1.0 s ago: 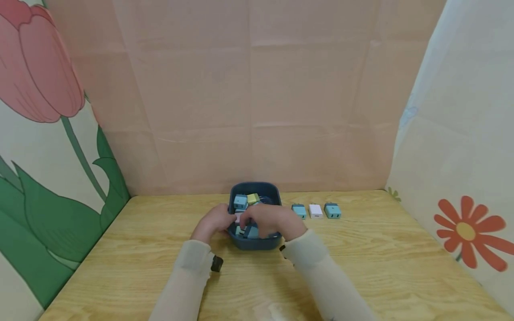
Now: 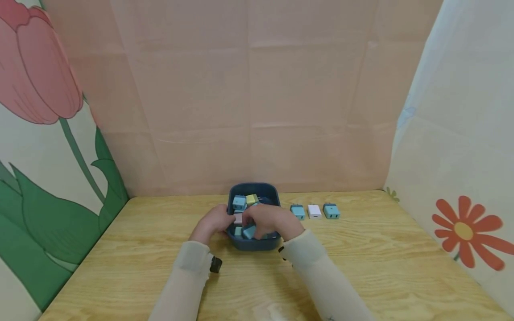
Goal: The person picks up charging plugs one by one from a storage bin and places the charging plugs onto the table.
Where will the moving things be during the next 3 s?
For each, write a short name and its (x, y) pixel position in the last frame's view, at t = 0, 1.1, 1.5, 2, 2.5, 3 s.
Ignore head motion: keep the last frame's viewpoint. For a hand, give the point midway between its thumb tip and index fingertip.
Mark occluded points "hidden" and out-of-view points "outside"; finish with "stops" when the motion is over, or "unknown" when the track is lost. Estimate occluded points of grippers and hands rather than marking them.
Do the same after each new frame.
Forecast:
light blue charging plug: (250, 232) (250, 231) (251, 231) (255, 228) (260, 222) (270, 216)
right hand: (264, 233) (264, 232) (264, 232) (267, 226) (272, 220) (281, 214)

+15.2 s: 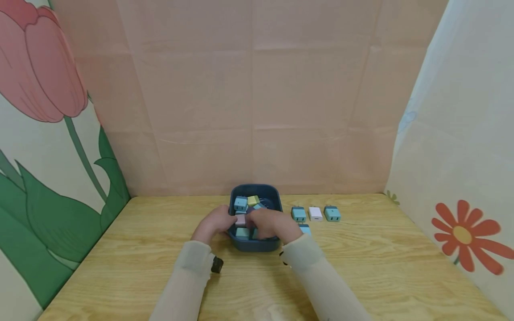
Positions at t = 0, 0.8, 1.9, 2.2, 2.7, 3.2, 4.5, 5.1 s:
teal charging plug: (256, 234) (258, 232) (261, 225) (270, 214) (296, 215) (321, 219) (329, 226) (330, 229)
right hand: (268, 234) (271, 232) (271, 226) (279, 216) (305, 217) (329, 220) (338, 227) (338, 230)

